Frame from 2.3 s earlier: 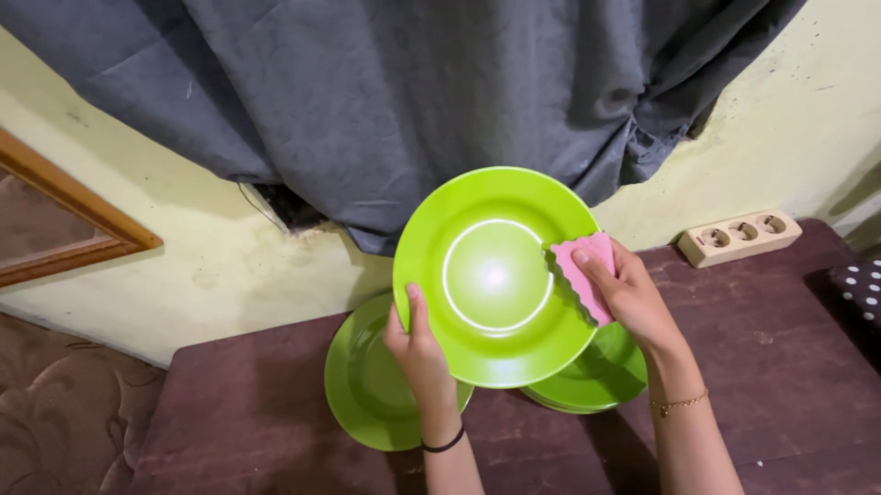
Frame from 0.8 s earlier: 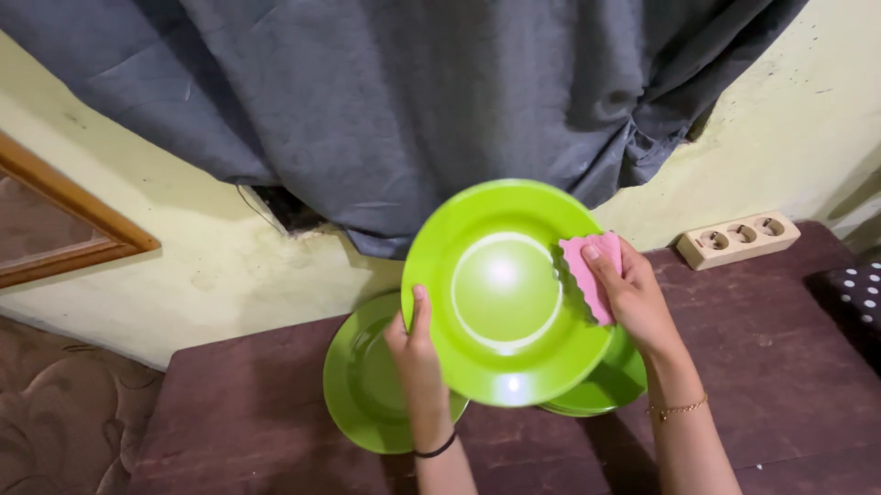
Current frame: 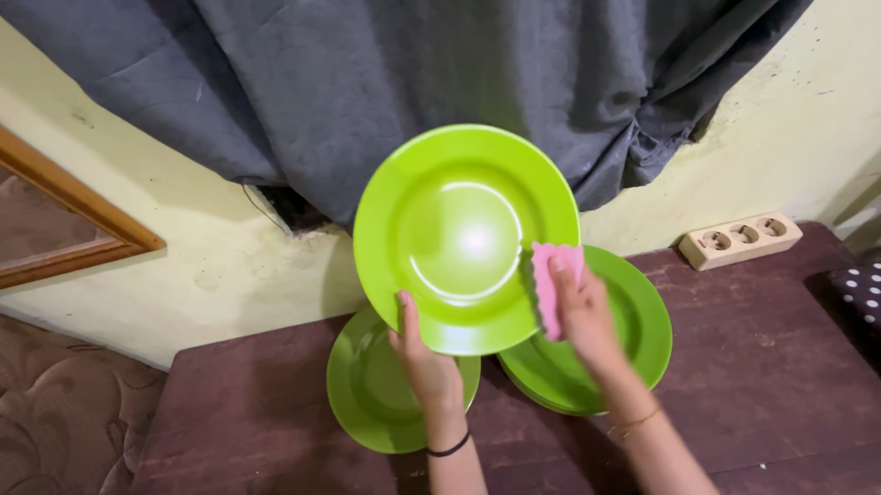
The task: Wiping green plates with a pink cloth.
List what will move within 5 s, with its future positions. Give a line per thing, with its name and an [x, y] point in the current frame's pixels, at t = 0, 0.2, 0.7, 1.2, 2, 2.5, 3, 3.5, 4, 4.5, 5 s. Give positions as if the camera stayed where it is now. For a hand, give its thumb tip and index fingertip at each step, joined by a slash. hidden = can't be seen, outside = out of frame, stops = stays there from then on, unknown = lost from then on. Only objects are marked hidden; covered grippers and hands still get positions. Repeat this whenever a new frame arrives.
lime green plate: [467, 239] [503, 291] [524, 307] [474, 263] [504, 298] [488, 289] [442, 241] [514, 290] [482, 272] [457, 254] [501, 284]
pink cloth: [555, 286] [593, 277] [596, 274] [555, 294] [585, 278] [581, 268] [527, 308] [595, 276] [571, 273] [547, 289] [584, 278]
left hand: [398, 302]/[400, 286] [408, 293]/[415, 272] [434, 293]/[452, 292] [386, 306]/[397, 287] [408, 294]/[429, 286] [394, 300]/[416, 295] [371, 309]/[373, 288] [417, 291]/[446, 291] [390, 300]/[418, 296] [379, 302]/[393, 278] [406, 292]/[434, 295]
right hand: [564, 260]/[539, 279] [593, 252]/[575, 262] [589, 253]/[580, 252] [566, 275]/[534, 290] [580, 256]/[566, 260] [584, 246]/[560, 248] [531, 284]/[517, 314] [588, 255]/[571, 256] [577, 252]/[551, 259] [545, 267]/[527, 289] [576, 257]/[566, 255]

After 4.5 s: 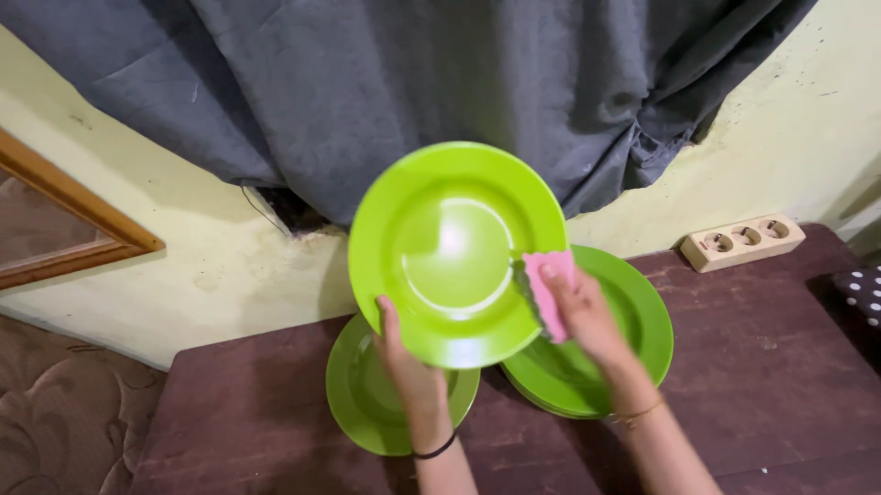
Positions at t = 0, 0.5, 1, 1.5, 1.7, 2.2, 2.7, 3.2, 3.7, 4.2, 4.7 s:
lime green plate: [458, 254] [501, 285] [470, 262] [487, 283] [524, 321] [498, 288] [453, 234] [522, 314] [490, 280] [455, 243] [530, 333]
pink cloth: [548, 290] [585, 279] [548, 299] [580, 287] [600, 278] [588, 265] [522, 311] [595, 277] [582, 269] [539, 292] [593, 279]
left hand: [380, 301]/[394, 278] [406, 292]/[435, 295] [381, 304]/[402, 289] [389, 298]/[405, 276] [436, 295]/[456, 294] [405, 294]/[428, 294] [389, 308]/[394, 291] [431, 290]/[450, 286] [397, 295]/[421, 287] [380, 304]/[402, 276] [446, 297]/[461, 295]
right hand: [546, 267]/[527, 289] [577, 258]/[568, 256] [563, 283]/[535, 287] [575, 262]/[560, 285] [593, 253]/[577, 256] [588, 246]/[564, 254] [530, 287]/[503, 301] [588, 255]/[572, 260] [592, 250]/[565, 255] [541, 269]/[531, 306] [589, 255]/[575, 266]

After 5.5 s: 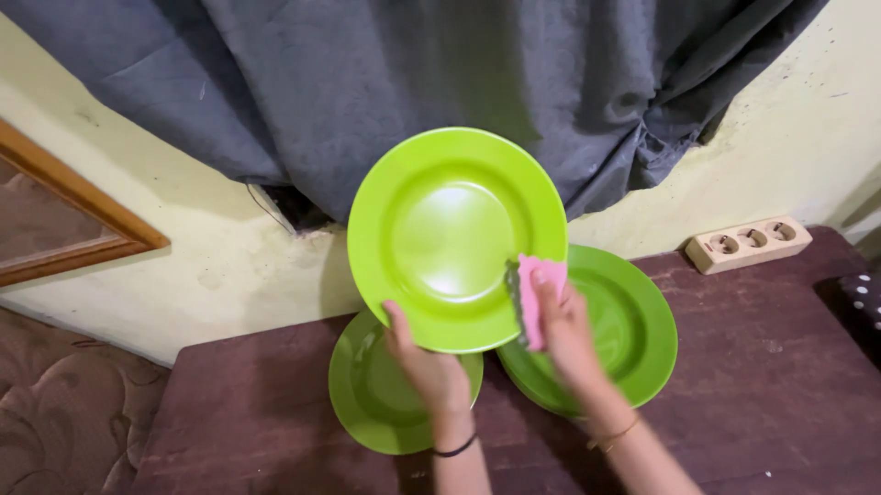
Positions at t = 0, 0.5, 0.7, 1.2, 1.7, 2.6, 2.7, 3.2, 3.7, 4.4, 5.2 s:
lime green plate: [457, 239] [494, 277] [484, 260] [463, 285] [471, 311] [481, 326] [467, 328] [403, 379] stops
pink cloth: [537, 297] [585, 267] [565, 292] [559, 282] [540, 330] [597, 327] [634, 297] [635, 270] [637, 264] [578, 281] [478, 339]
darker green plate: [589, 330] [589, 330] [589, 330] [589, 330] [589, 330] [589, 330] [589, 330] [589, 330] [599, 325] [592, 301] [497, 296]
left hand: [399, 306]/[407, 279] [404, 296]/[426, 282] [400, 304]/[409, 282] [381, 302]/[397, 286] [394, 297]/[393, 292] [409, 313]/[398, 308] [395, 316]/[384, 315] [528, 289]/[480, 271] [510, 287]/[485, 272] [472, 299]/[492, 281] [411, 319]/[442, 292]
right hand: [546, 275]/[527, 299] [587, 247]/[565, 254] [573, 278]/[546, 282] [561, 262]/[547, 265] [538, 313]/[550, 331] [582, 297]/[582, 306] [640, 277]/[624, 262] [650, 263]/[652, 241] [656, 275]/[639, 233] [559, 307]/[565, 273] [470, 395]/[467, 316]

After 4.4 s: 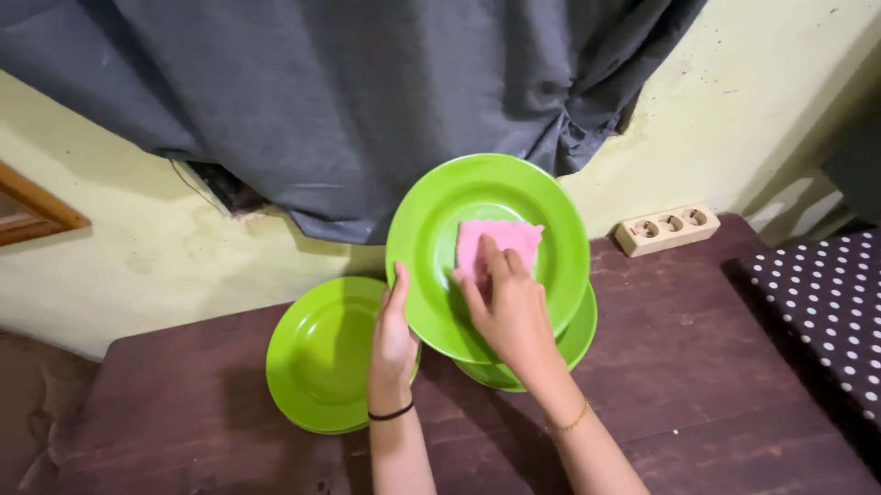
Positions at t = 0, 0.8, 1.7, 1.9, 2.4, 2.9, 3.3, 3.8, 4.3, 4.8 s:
pink cloth: [496, 250] [394, 304] [396, 300] [427, 310] [415, 326] [479, 241] [369, 293] [467, 206] [429, 254] [405, 301]
darker green plate: [487, 257] [33, 288] [155, 286] [24, 275] [70, 279] hidden [126, 286] [142, 318] [130, 303] hidden
left hand: [397, 269]/[421, 256] [336, 290]/[370, 265] [354, 290]/[383, 273] [293, 298]/[323, 261] [313, 300]/[337, 265] [320, 293]/[346, 263] [335, 295]/[374, 262] [349, 286]/[390, 266] [353, 284]/[391, 264] [337, 284]/[379, 260]
right hand: [478, 276]/[484, 243] [386, 358]/[384, 281] [393, 348]/[394, 271] [415, 363]/[408, 286] [420, 376]/[407, 293] [481, 280]/[464, 230] [373, 362]/[355, 290] [454, 257]/[461, 194] [418, 303]/[414, 241] [410, 344]/[394, 289]

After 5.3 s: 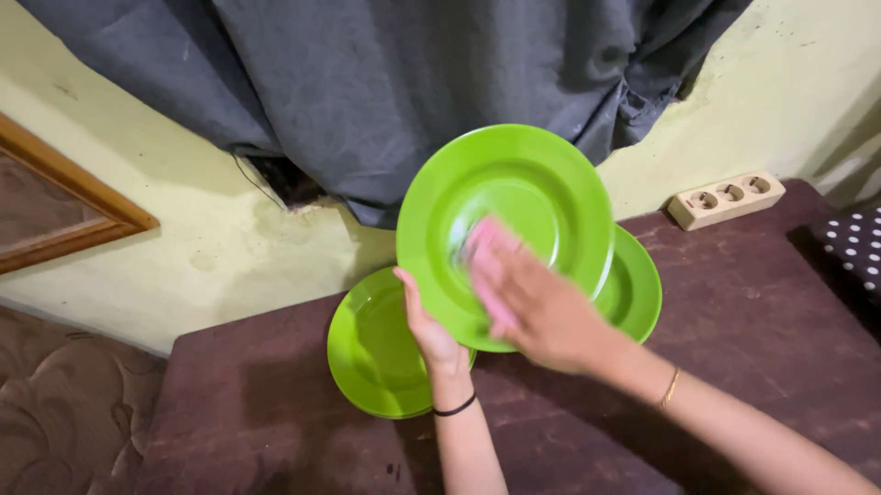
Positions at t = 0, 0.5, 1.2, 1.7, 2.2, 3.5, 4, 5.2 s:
pink cloth: [487, 268] [469, 327] [481, 321] [520, 279] [531, 146] [542, 213] [502, 245] [527, 265]
darker green plate: [505, 237] [475, 238] [461, 239] [457, 235] [524, 247] [521, 249] [540, 258] [464, 236]
left hand: [396, 276]/[423, 243] [382, 279]/[424, 250] [365, 289]/[395, 252] [367, 295]/[387, 258] [414, 271]/[449, 241] [414, 271]/[448, 247] [431, 268]/[456, 249] [365, 291]/[388, 249]
right hand: [490, 324]/[482, 254] [476, 403]/[451, 325] [488, 388]/[460, 307] [507, 336]/[511, 250] [514, 216]/[517, 138] [530, 266]/[527, 202] [501, 303]/[489, 243] [525, 306]/[499, 268]

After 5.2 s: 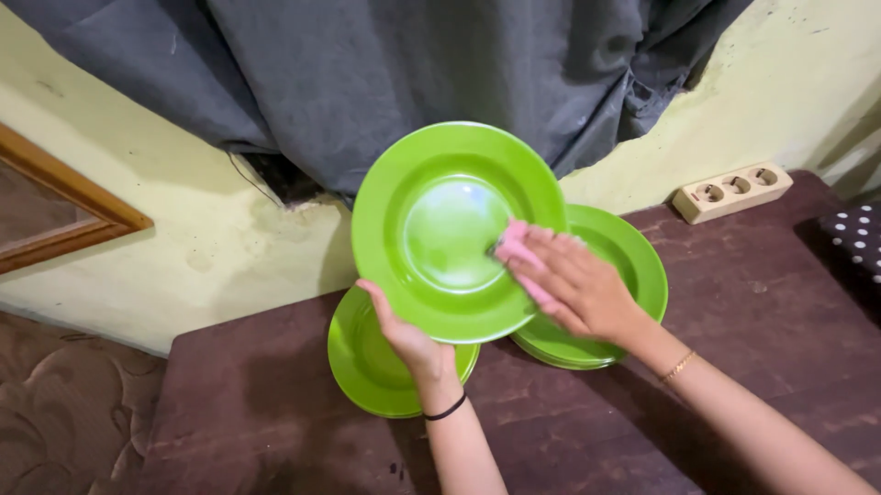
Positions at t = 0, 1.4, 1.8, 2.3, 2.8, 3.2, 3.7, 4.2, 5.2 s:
pink cloth: [524, 261] [463, 318] [557, 166] [536, 219] [525, 209] [481, 268] [489, 304] [494, 310] [449, 292]
darker green plate: [460, 232] [474, 233] [519, 247] [483, 233] [516, 246] [488, 239] [448, 236] [458, 234] [494, 234]
left hand: [360, 290]/[383, 247] [377, 281]/[406, 252] [407, 269]/[442, 246] [379, 279]/[411, 244] [407, 274]/[440, 254] [382, 275]/[414, 242] [353, 294]/[385, 253] [356, 295]/[382, 255] [383, 284]/[415, 244]
right hand: [522, 304]/[495, 265] [482, 391]/[448, 314] [547, 236]/[539, 170] [536, 270]/[514, 227] [516, 260]/[509, 204] [493, 312]/[475, 249] [500, 371]/[474, 296] [519, 358]/[496, 277] [467, 363]/[435, 291]

